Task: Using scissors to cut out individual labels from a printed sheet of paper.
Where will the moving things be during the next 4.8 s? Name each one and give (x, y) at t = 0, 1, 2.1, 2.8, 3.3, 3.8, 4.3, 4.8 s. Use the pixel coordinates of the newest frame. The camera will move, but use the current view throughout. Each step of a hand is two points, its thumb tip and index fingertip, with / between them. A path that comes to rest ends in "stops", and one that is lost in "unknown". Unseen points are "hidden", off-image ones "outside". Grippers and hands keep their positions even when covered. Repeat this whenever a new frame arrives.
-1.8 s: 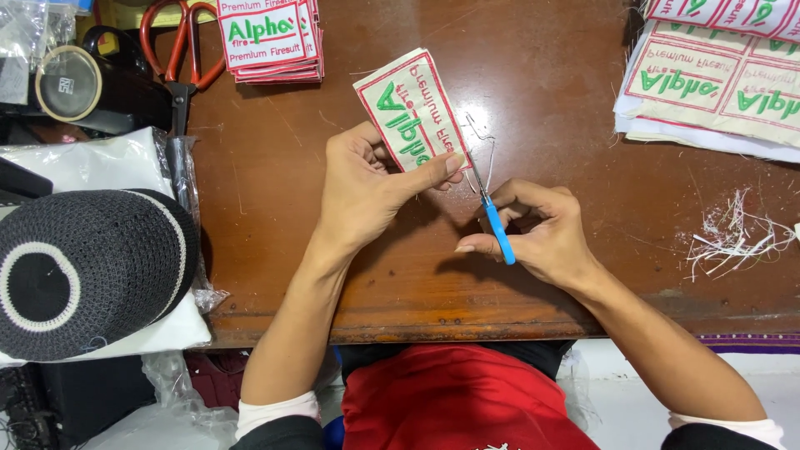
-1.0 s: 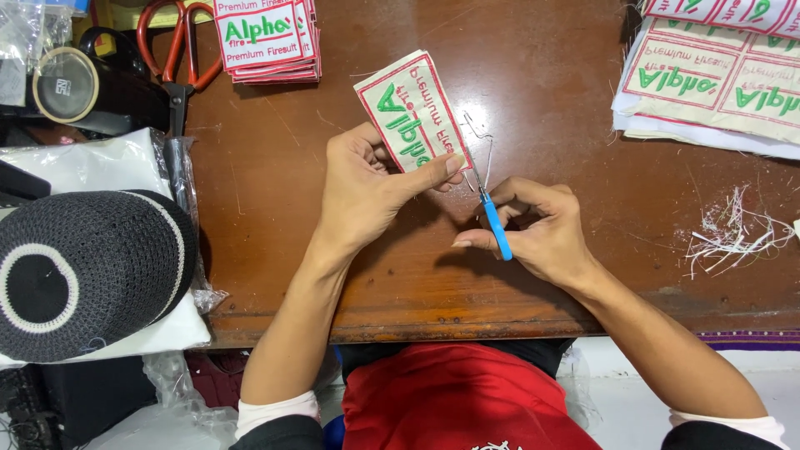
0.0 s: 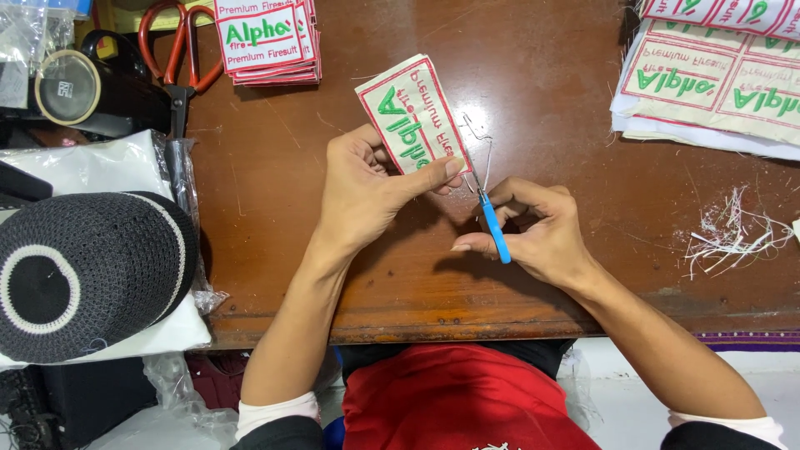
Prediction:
Alpha label with green lettering and red border: (414, 124) (413, 122) (414, 122) (426, 128) (423, 127) (431, 131) stops
left hand: (464, 166)/(439, 144) (460, 157)/(437, 140) (455, 152)/(434, 134) (460, 160)/(441, 139) (463, 163)/(443, 139) (471, 167)/(453, 142) (472, 152)/(455, 139) (471, 150)/(457, 143)

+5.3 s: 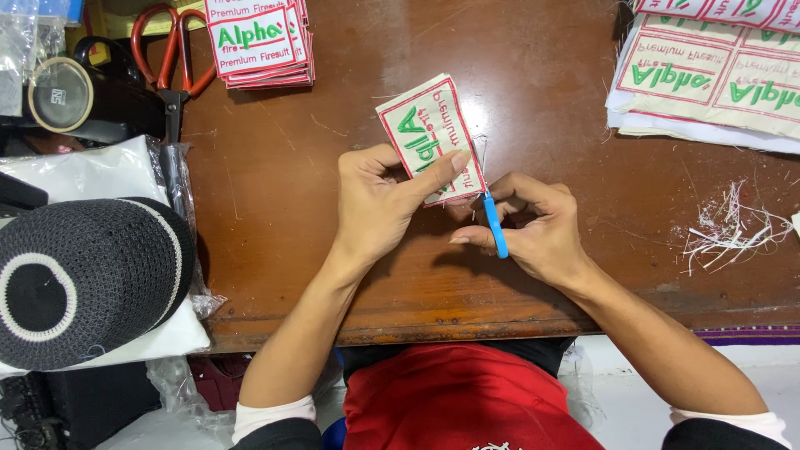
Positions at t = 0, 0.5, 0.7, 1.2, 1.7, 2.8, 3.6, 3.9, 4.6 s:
Alpha label with green lettering and red border: (432, 140) (434, 141) (430, 142) (433, 156) (432, 155) (434, 162) (441, 169) (446, 174) (440, 177)
left hand: (473, 159)/(459, 150) (470, 161)/(456, 151) (459, 150)/(445, 140) (463, 160)/(449, 145) (463, 159)/(449, 143) (453, 149)/(443, 138) (456, 151)/(446, 142) (464, 155)/(455, 143) (459, 149)/(449, 142)

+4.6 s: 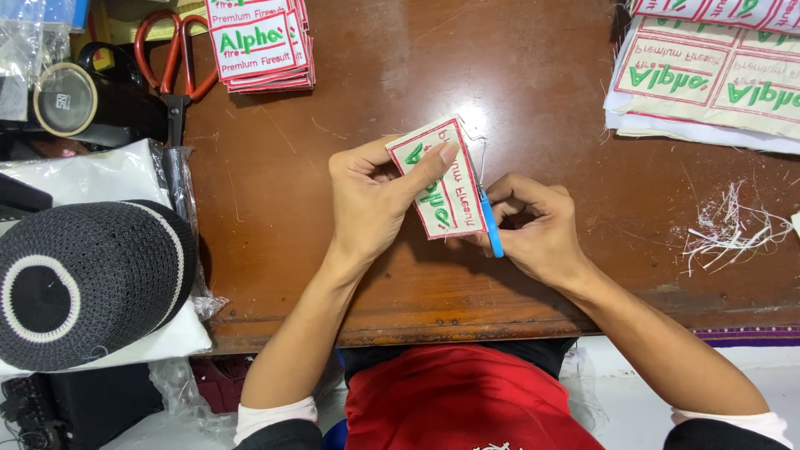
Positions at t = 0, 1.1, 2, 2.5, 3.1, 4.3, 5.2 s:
Alpha label with green lettering and red border: (439, 179) (451, 189) (449, 195) (449, 195) (450, 198) (457, 201) (431, 181)
small blue-handled scissors: (488, 210) (493, 211) (491, 212) (489, 212) (491, 213) (493, 209) (504, 186)
left hand: (457, 150)/(447, 144) (465, 162)/(455, 153) (461, 153)/(453, 136) (462, 154)/(457, 138) (470, 158)/(462, 140) (478, 159)/(471, 142) (451, 142)/(442, 124)
right hand: (457, 234)/(480, 213) (461, 232)/(482, 210) (460, 239)/(481, 211) (459, 236)/(481, 211) (458, 235)/(483, 209) (464, 225)/(488, 207) (472, 215)/(495, 196)

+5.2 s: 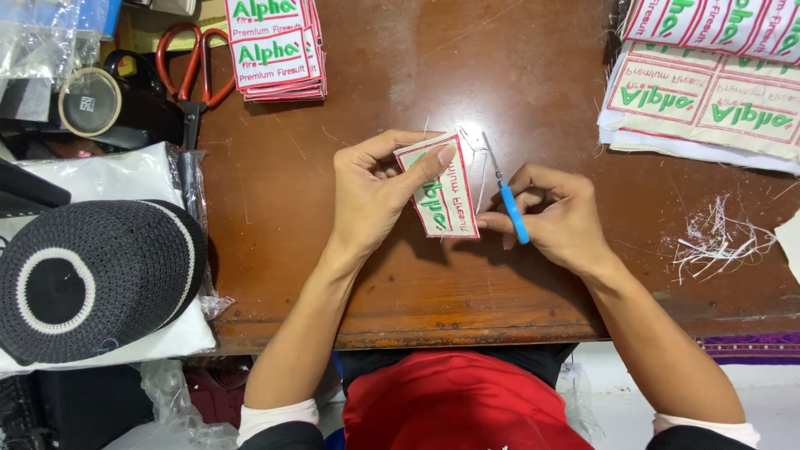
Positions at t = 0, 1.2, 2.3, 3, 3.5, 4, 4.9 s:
Alpha label with green lettering and red border: (439, 186) (413, 140) (422, 151) (411, 143) (388, 115) (400, 121) (395, 118)
small blue-handled scissors: (506, 195) (493, 179) (480, 196) stops
left hand: (458, 150)/(450, 135) (442, 144)/(420, 121) (447, 151)/(423, 128) (436, 144)/(411, 121) (423, 133)/(396, 107) (447, 157)/(426, 138) (441, 151)/(421, 136)
right hand: (475, 221)/(498, 204) (451, 226)/(474, 188) (450, 225)/(472, 207) (448, 228)/(467, 205) (447, 233)/(466, 206) (453, 238)/(466, 206) (449, 232)/(467, 205)

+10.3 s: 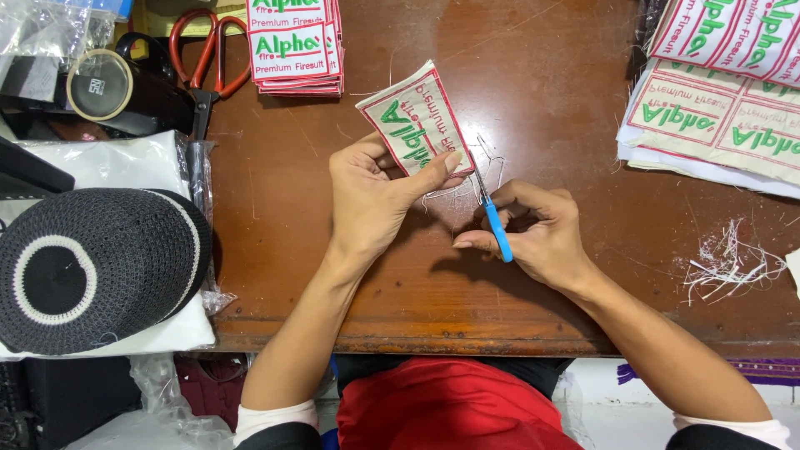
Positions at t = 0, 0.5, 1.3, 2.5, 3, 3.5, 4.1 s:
small blue-handled scissors: (490, 211) (493, 212) (492, 212) (492, 213) (490, 210) (491, 210) (503, 192)
right hand: (458, 240)/(478, 214) (460, 241)/(480, 214) (458, 240)/(480, 213) (457, 244)/(477, 216) (456, 240)/(479, 215) (456, 238)/(479, 213) (469, 220)/(487, 201)

